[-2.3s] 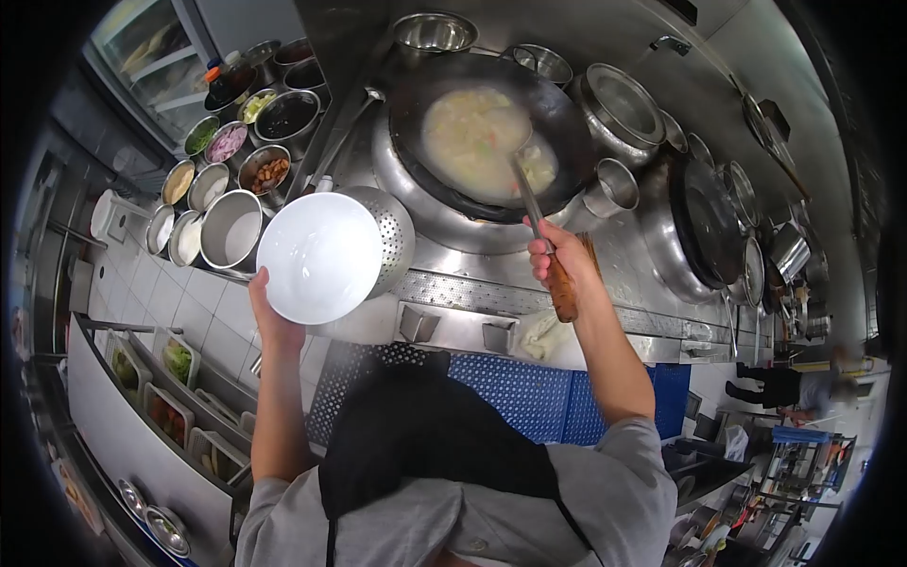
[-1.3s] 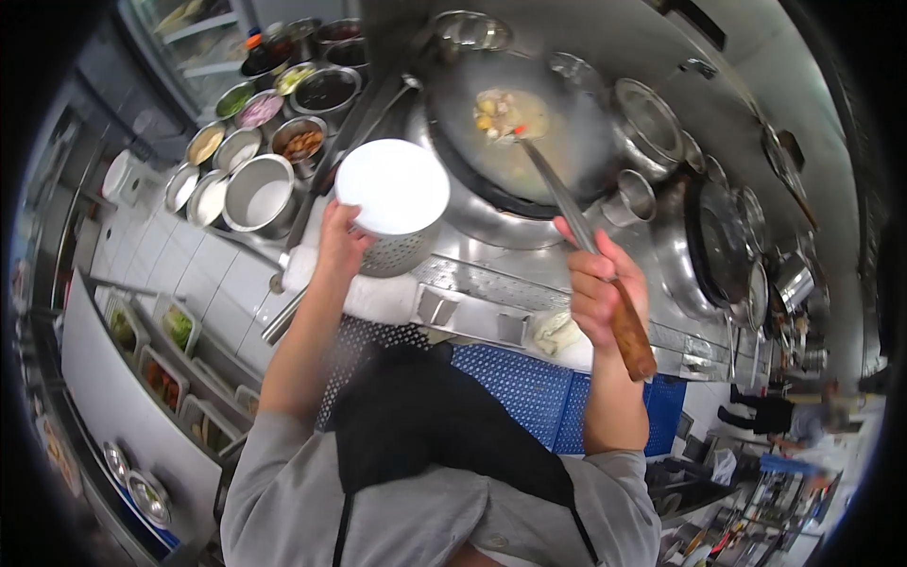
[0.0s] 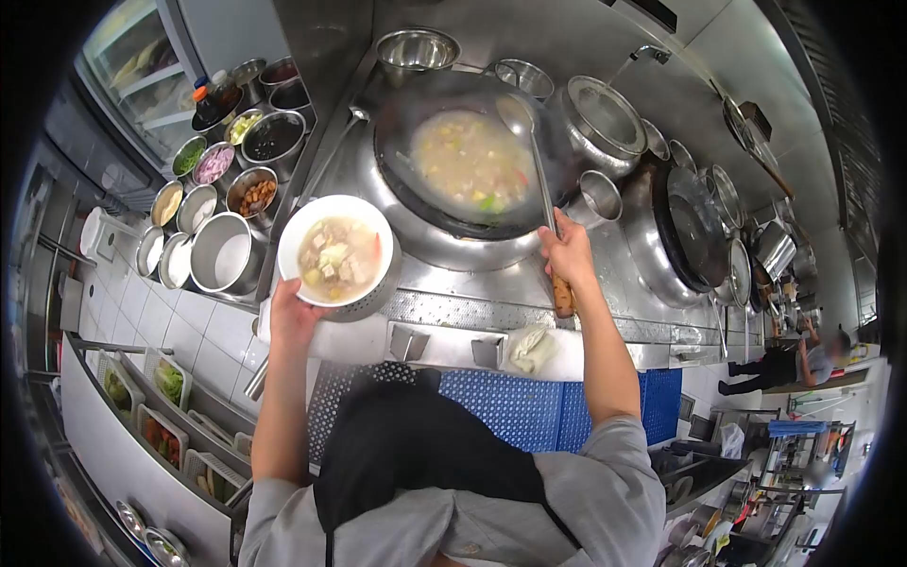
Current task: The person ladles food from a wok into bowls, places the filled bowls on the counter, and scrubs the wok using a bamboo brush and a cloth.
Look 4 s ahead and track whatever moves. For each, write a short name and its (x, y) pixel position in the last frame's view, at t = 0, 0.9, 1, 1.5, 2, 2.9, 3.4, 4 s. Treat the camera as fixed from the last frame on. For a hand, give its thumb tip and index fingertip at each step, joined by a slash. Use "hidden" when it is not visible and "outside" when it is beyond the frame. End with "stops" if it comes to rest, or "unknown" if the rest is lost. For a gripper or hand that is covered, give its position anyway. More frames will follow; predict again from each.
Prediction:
white soup bowl: (336, 251) (328, 248) (333, 246) (346, 238) (344, 242) (327, 254) (330, 247) (343, 233)
long steel ladle with wooden handle: (544, 191) (496, 225) (504, 231) (457, 287) (438, 287) (506, 223) (497, 235) (453, 280)
left hand: (296, 280)/(309, 262) (293, 281)/(299, 266) (296, 277)/(303, 261) (306, 260)/(312, 248) (298, 265)/(312, 254) (283, 280)/(303, 265) (288, 274)/(305, 262) (301, 254)/(311, 247)
right hand: (542, 230)/(553, 211) (528, 235)/(499, 235) (536, 243)/(504, 242) (535, 340)/(480, 330) (477, 379)/(486, 329) (537, 239)/(512, 237) (529, 247)/(498, 244) (530, 341)/(476, 329)

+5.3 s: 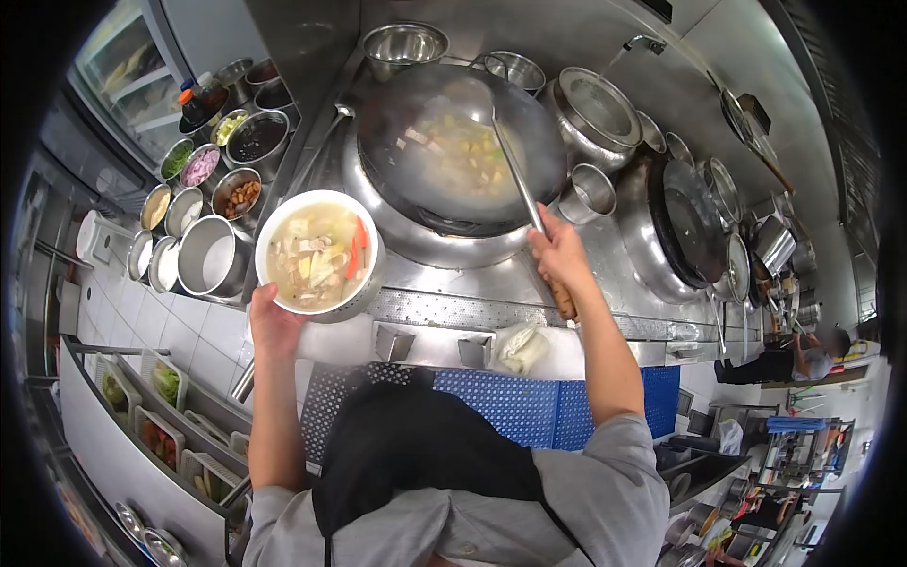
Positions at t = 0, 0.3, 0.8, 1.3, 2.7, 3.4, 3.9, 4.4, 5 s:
white soup bowl: (316, 252) (315, 255) (306, 260) (313, 252) (519, 352) (637, 496) (621, 552) (610, 561) outside
long steel ladle with wooden handle: (524, 191) (550, 179) (491, 231) (505, 233) (537, 427) (607, 536) outside outside outside
left hand: (272, 285)/(291, 262) (269, 290)/(287, 265) (265, 294)/(283, 271) (273, 282)/(293, 265) (461, 312)/(471, 302) (628, 465)/(629, 460) (624, 528)/(620, 525) (615, 538)/(611, 535) (603, 552)/(602, 546)
right hand: (530, 236)/(537, 212) (556, 214)/(562, 197) (527, 237)/(490, 240) (548, 252)/(510, 253) (499, 521)/(531, 499) outside outside outside outside

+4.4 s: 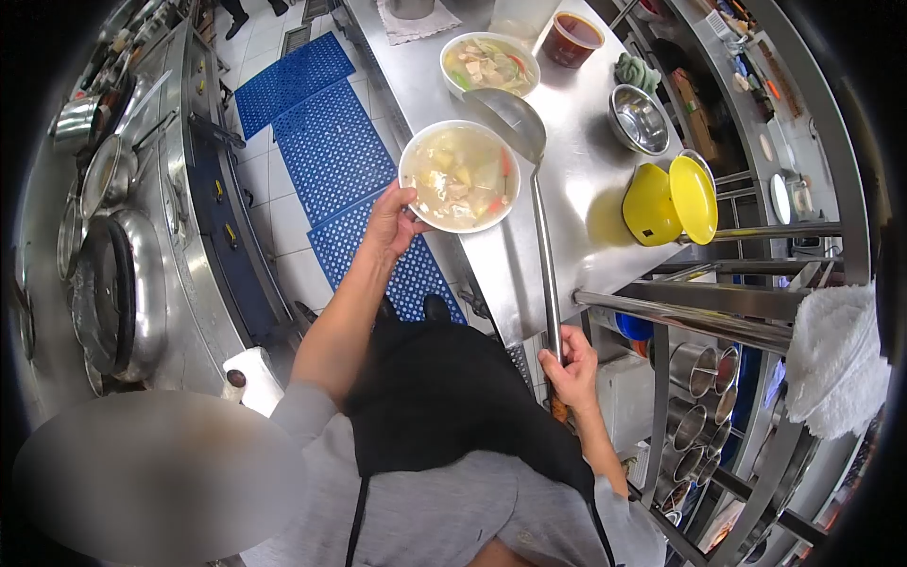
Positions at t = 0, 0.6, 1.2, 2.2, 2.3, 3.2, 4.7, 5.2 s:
white soup bowl: (459, 176) (487, 164) (534, 153) stops
long steel ladle with wooden handle: (544, 238) (559, 228) (468, 187) (230, 552) (223, 547) (204, 526) (230, 557) (176, 347)
folded pale cloth: (289, 440) (289, 440) (289, 440) (289, 440) (289, 440) (305, 505) (341, 541) (276, 488)
left hand: (413, 191)/(421, 171) (450, 189)/(445, 177) (474, 209)/(466, 183) (298, 536)/(294, 532) (297, 528)/(290, 528) (293, 530)/(288, 517) (333, 562)/(315, 538) (259, 514)/(255, 470)
right hand: (543, 351)/(551, 336) (558, 340)/(566, 324) (494, 333)/(499, 299) (223, 532)/(217, 538) (211, 524)/(208, 531) (208, 513)/(210, 511) (229, 550)/(245, 561) (196, 348)/(188, 359)

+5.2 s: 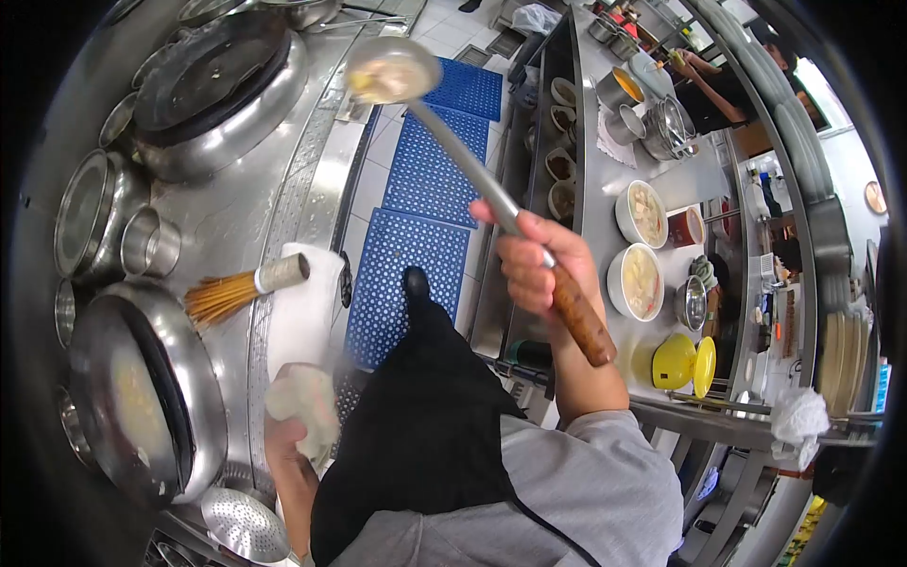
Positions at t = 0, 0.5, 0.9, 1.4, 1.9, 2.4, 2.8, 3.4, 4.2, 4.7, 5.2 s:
long steel ladle with wooden handle: (486, 187) (546, 96) (566, 93) (563, 100) (426, 77) (125, 371) (111, 361) (156, 450) (182, 426) (449, 176) (542, 178)
folded pale cloth: (306, 407) (422, 216) (420, 209) (423, 185) (327, 290) (267, 512) (297, 525) outside (256, 517) (292, 386) (350, 249)
left hand: (302, 426)/(311, 371) (427, 223)/(419, 226) (423, 211)/(414, 223) (424, 189)/(417, 201) (341, 288)/(333, 270) (267, 506)/(249, 482) (295, 524)/(280, 506) outside/(259, 551) (263, 524)/(252, 483) (292, 403)/(311, 367) (346, 267)/(361, 265)
right hand: (529, 213)/(484, 207) (549, 104)/(541, 99) (563, 95)/(561, 97) (553, 105)/(558, 108) (433, 129)/(430, 114) (157, 359)/(141, 348) (133, 344)/(126, 343) (155, 435)/(168, 441) (223, 411)/(215, 431) (492, 219)/(453, 205) (546, 191)/(535, 184)

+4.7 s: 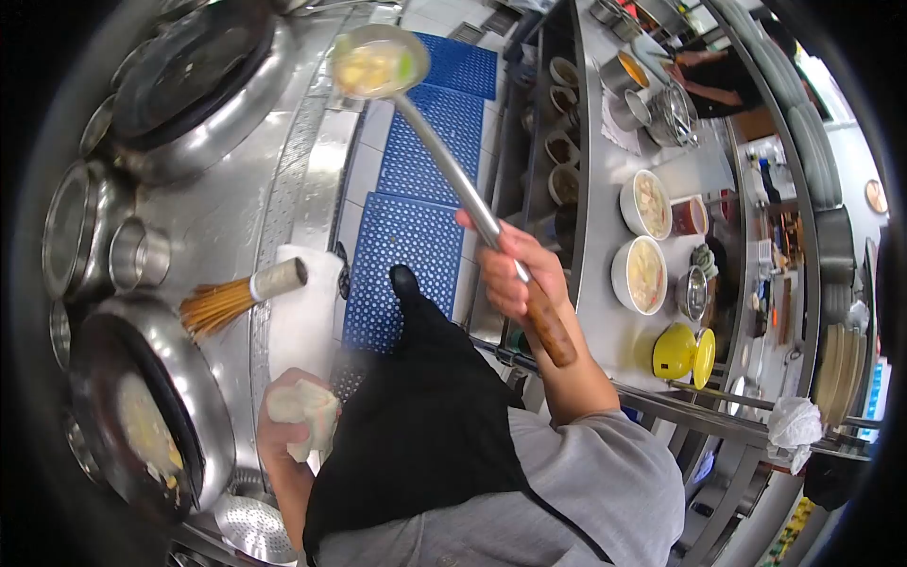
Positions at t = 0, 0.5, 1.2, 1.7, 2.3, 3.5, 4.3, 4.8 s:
long steel ladle with wooden handle: (461, 184) (546, 167) (561, 207) (481, 191) (191, 480) (112, 394) (171, 478) (185, 482)
folded pale cloth: (305, 417) (347, 285) (338, 279) (296, 391) (224, 518) (287, 527) (295, 538) (282, 520)
left hand: (305, 432)/(320, 388) (351, 288)/(364, 277) (344, 277)/(350, 270) (291, 389)/(280, 362) (217, 547)/(205, 513) (277, 547)/(269, 519) (285, 556)/(275, 529) (271, 538)/(258, 489)
right hand: (508, 234)/(465, 216) (550, 181)/(538, 173) (549, 217)/(551, 222) (474, 246)/(478, 226) (240, 475)/(210, 456) (129, 378)/(119, 372) (162, 456)/(179, 471) (222, 471)/(220, 479)

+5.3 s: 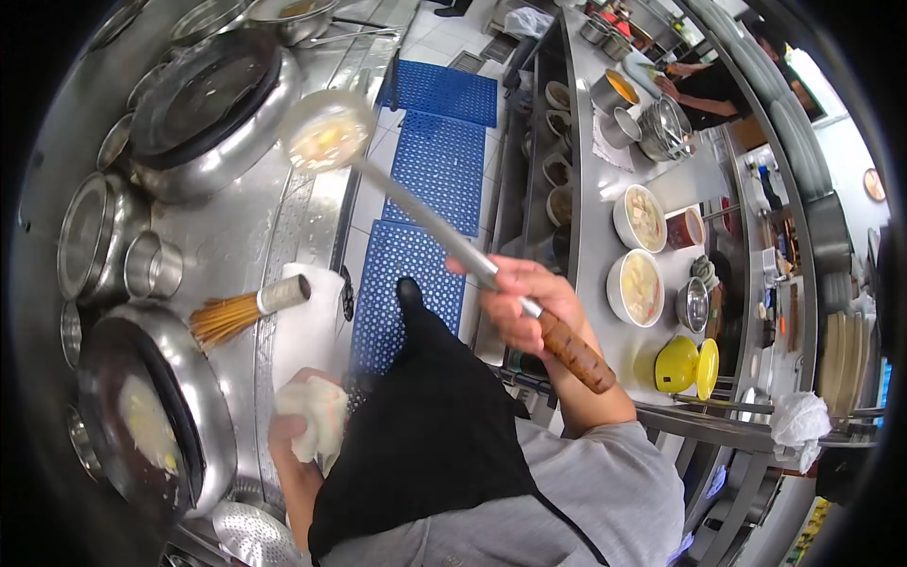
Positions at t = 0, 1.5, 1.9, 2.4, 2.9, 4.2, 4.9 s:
long steel ladle with wooden handle: (439, 230) (555, 102) (553, 101) (436, 99) (177, 372) (403, 157) (511, 114)
folded pale cloth: (313, 418) (430, 145) (416, 162) (337, 324) (199, 497) (244, 390) (373, 188)
black wok with loop handles: (142, 414) (142, 414) (142, 414) (142, 414) (142, 414) (190, 210) (397, 88)
left hand: (302, 423)/(332, 384) (434, 133)/(420, 153) (419, 151)/(410, 168) (328, 314)/(317, 309) (180, 514)/(185, 490) (230, 381)/(225, 373) (374, 171)/(375, 167)
right hand: (507, 272)/(461, 265) (545, 108)/(546, 110) (544, 114)/(556, 110) (440, 152)/(442, 139) (259, 387)/(237, 368) (478, 241)/(464, 200) (546, 162)/(527, 143)

